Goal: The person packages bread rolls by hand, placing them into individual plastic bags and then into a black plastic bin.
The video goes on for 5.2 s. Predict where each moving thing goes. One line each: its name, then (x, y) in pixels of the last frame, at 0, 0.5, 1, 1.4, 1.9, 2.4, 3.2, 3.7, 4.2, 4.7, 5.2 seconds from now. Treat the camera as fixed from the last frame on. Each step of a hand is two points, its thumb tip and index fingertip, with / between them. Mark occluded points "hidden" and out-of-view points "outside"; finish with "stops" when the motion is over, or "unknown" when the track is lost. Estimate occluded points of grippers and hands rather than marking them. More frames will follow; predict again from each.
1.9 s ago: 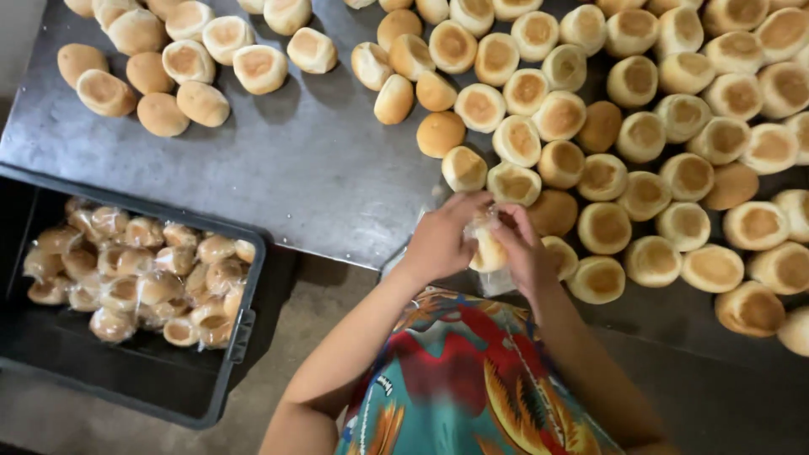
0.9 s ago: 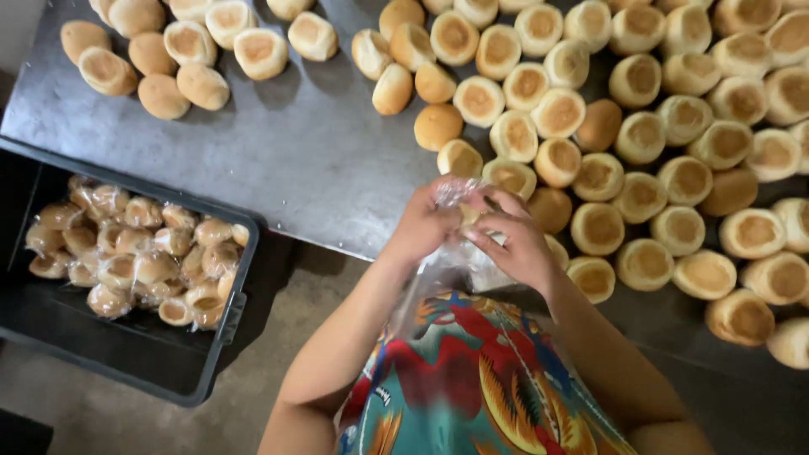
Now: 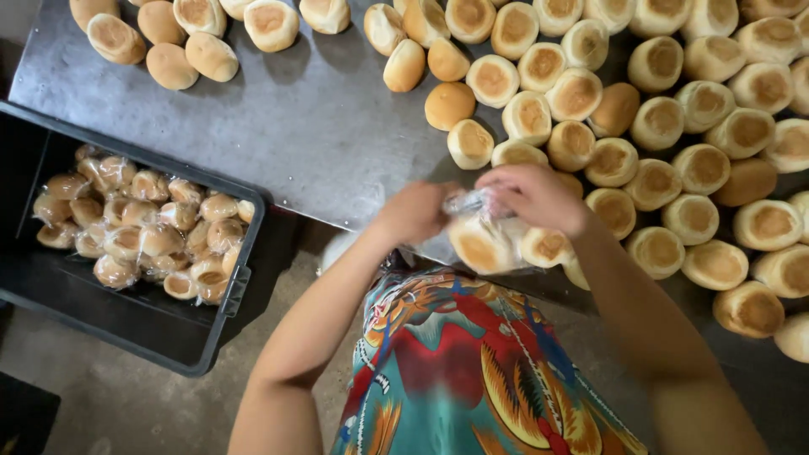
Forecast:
bread roll: (480, 245) (475, 259) (465, 271) (447, 263) (476, 280) (430, 299) (252, 235) (129, 192) stops
clear plastic bag: (478, 230) (475, 249) (465, 261) (448, 252) (469, 270) (427, 298) (251, 235) (129, 192) stops
clear plastic bag: hidden hidden hidden hidden hidden hidden (361, 259) (433, 223) (442, 230) (412, 224) (431, 277)
left hand: (461, 230)/(470, 200) (441, 231)/(461, 217) (448, 222)/(449, 218) (454, 239)/(454, 190) (475, 261)/(466, 240) (306, 304)/(294, 310) (225, 246)/(241, 239) (394, 215)/(397, 203) (418, 228)/(416, 240) (391, 238)/(386, 235) (428, 285)/(437, 252)
right hand: (489, 193)/(479, 189) (494, 210)/(485, 210) (487, 233)/(483, 238) (456, 222)/(456, 217) (462, 236)/(463, 237) (426, 300)/(408, 291) (400, 238)/(405, 241) (489, 214)/(479, 213) (470, 214)/(473, 193) (432, 224)/(432, 207) (424, 303)/(420, 279)

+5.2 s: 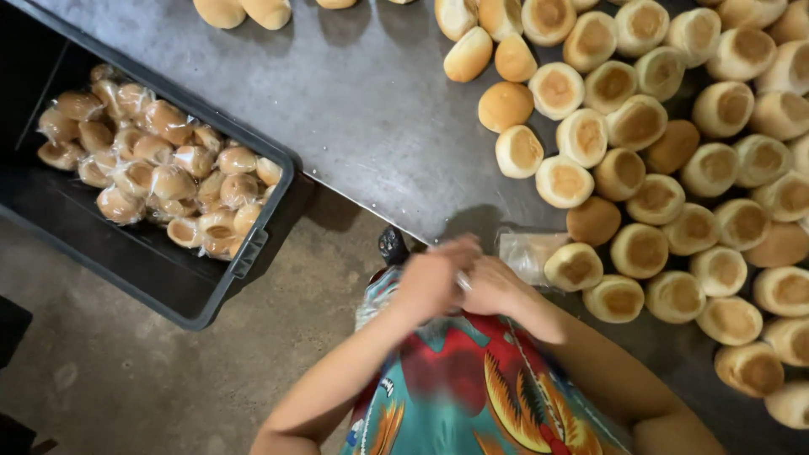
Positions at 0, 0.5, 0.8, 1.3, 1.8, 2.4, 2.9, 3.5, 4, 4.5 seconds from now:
bread roll: (520, 152) (500, 164) (548, 179) (555, 179) (502, 225) (473, 182) (498, 279) (495, 185) (487, 218) (490, 267)
clear plastic bag: (464, 278) (411, 237) (474, 236) (488, 248) (481, 233) (473, 183) (498, 265) (497, 185) (486, 215) (488, 261)
left hand: (462, 287)/(479, 256) (393, 255)/(395, 216) (445, 246)/(463, 211) (456, 255)/(477, 225) (471, 237)/(488, 190) (487, 239)/(500, 176) (477, 266)/(482, 241) (467, 233)/(472, 229) (469, 201)/(470, 206) (459, 220)/(478, 219)
right hand: (449, 303)/(447, 277) (490, 164)/(515, 146) (582, 166)/(555, 153) (585, 168)/(567, 164) (519, 198)/(500, 198) (501, 221)/(508, 185) (499, 246)/(508, 239) (511, 228)/(505, 229) (509, 192)/(498, 189) (500, 223)/(488, 222)

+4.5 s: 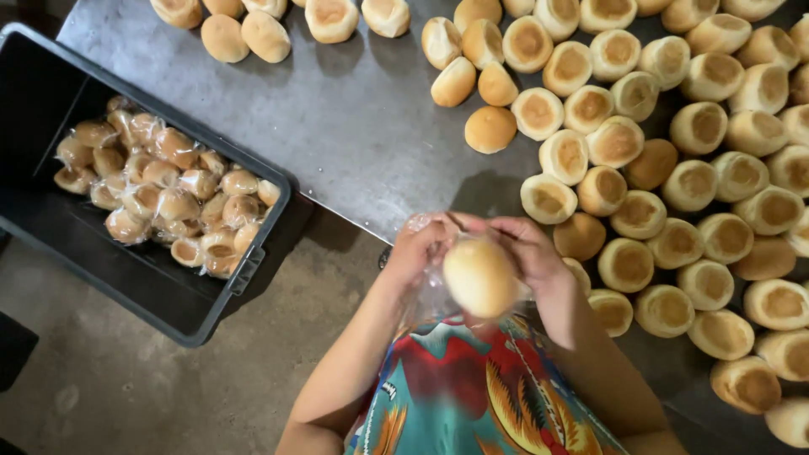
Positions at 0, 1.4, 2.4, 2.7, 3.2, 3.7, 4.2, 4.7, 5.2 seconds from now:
bread roll: (479, 276) (466, 293) (300, 63) stops
bread roll: (489, 129) (489, 129) (489, 129) (489, 129) (489, 129) (489, 129) (489, 129) (476, 126) (509, 184)
clear plastic bag: (477, 269) (462, 289) (300, 67) stops
clear plastic bag: hidden hidden (453, 267) (476, 210) (510, 250) (485, 245) (449, 245) (385, 232) (442, 233)
left hand: (448, 230)/(467, 229) (441, 277)/(438, 264) (466, 251)/(466, 241) (449, 263)/(441, 234) (487, 257)/(483, 252) (473, 248)/(465, 248) (425, 230)/(423, 230) (365, 256)/(361, 222) (421, 247)/(430, 205)
right hand: (491, 233)/(479, 232) (453, 251)/(455, 258) (460, 220)/(452, 209) (516, 174)/(508, 172) (496, 220)/(499, 218) (500, 225)/(499, 219) (458, 262)/(461, 240) (456, 145)/(475, 110) (561, 160)/(510, 149)

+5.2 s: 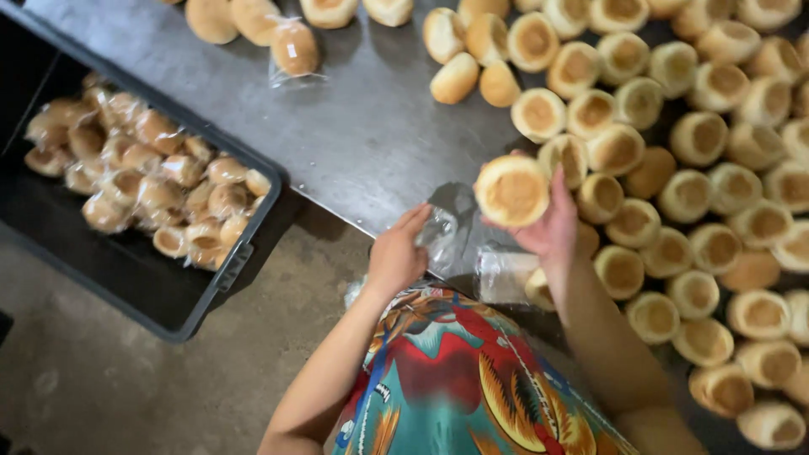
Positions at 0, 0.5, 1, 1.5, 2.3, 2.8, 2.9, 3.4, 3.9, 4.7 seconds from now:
bread roll: (512, 191) (522, 240) (479, 221) (492, 291) (465, 185) (468, 283) (468, 292) (459, 254) (432, 281) (332, 85)
clear plastic bag: (439, 236) (496, 247) (473, 220) (488, 271) (465, 184) (467, 280) (464, 286) (459, 254) (432, 278) (333, 88)
left hand: (418, 250)/(428, 207) (489, 246)/(503, 203) (474, 245)/(493, 205) (478, 272)/(485, 231) (451, 229)/(456, 234) (461, 258)/(469, 247) (459, 265)/(474, 239) (458, 256)/(452, 248) (409, 268)/(407, 263) (429, 217)/(428, 211)
right hand: (563, 168)/(513, 154) (544, 224)/(532, 210) (496, 213)/(502, 207) (496, 252)/(513, 252) (494, 229)/(490, 231) (472, 261)/(471, 261) (457, 246)/(454, 241) (459, 248)/(465, 246) (425, 232)/(422, 236) (483, 210)/(472, 216)

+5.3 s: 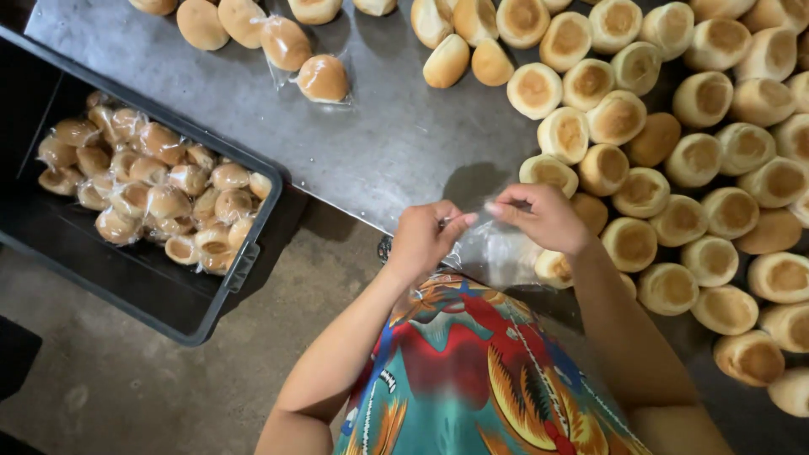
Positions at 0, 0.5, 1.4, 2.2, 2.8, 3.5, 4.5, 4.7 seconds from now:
bread roll: (446, 61) (446, 61) (446, 61) (446, 61) (446, 61) (446, 61) (415, 135) (468, 187)
clear plastic bag: (490, 243) (487, 247) (487, 247) (464, 214) (477, 200) (465, 216) (391, 240) (428, 233)
left hand: (471, 220)/(458, 228) (468, 231)/(461, 234) (464, 238)/(462, 234) (465, 238)/(463, 241) (454, 243)/(461, 236) (436, 223)/(441, 188) (375, 262)/(373, 231) (410, 253)/(413, 217)
right hand: (492, 218)/(492, 212) (483, 214)/(475, 210) (474, 216)/(467, 214) (475, 230)/(471, 221) (497, 211)/(502, 195) (496, 229)/(506, 183) (409, 156)/(418, 113) (484, 182)/(470, 173)

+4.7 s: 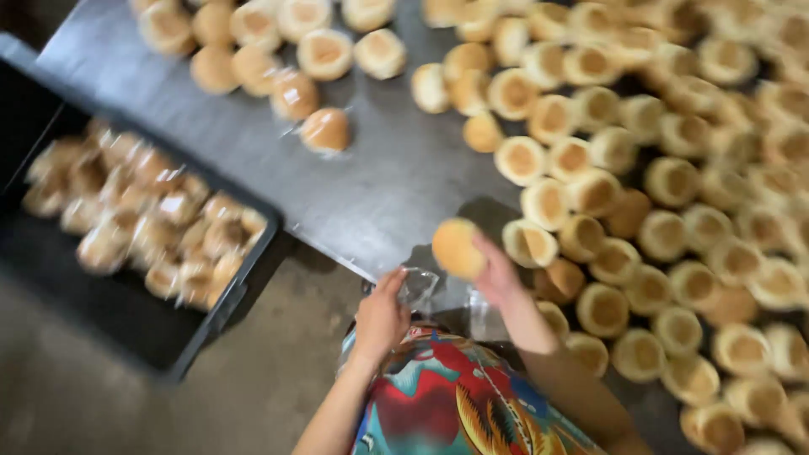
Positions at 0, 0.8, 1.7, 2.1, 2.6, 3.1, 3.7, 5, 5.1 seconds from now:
bread roll: (459, 248) (527, 303) (499, 269) (494, 351) (477, 355) (466, 347) (347, 233) (287, 179) (287, 179)
clear plastic bag: (417, 288) (527, 308) (496, 273) (493, 346) (476, 348) (461, 339) (349, 235) (289, 184) (289, 184)
left hand: (398, 307)/(403, 271) (496, 306)/(521, 268) (457, 298)/(452, 306) (454, 291)/(459, 300) (470, 311)/(482, 272) (464, 318)/(456, 306) (368, 300)/(363, 294) (463, 304)/(452, 313) (462, 316)/(462, 317)
right hand: (475, 241)/(461, 229) (506, 311)/(524, 283) (501, 302)/(493, 297) (496, 303)/(486, 300) (470, 299)/(469, 298) (460, 295)/(461, 292) (394, 270)/(387, 263) (471, 292)/(467, 290) (468, 292)/(468, 290)

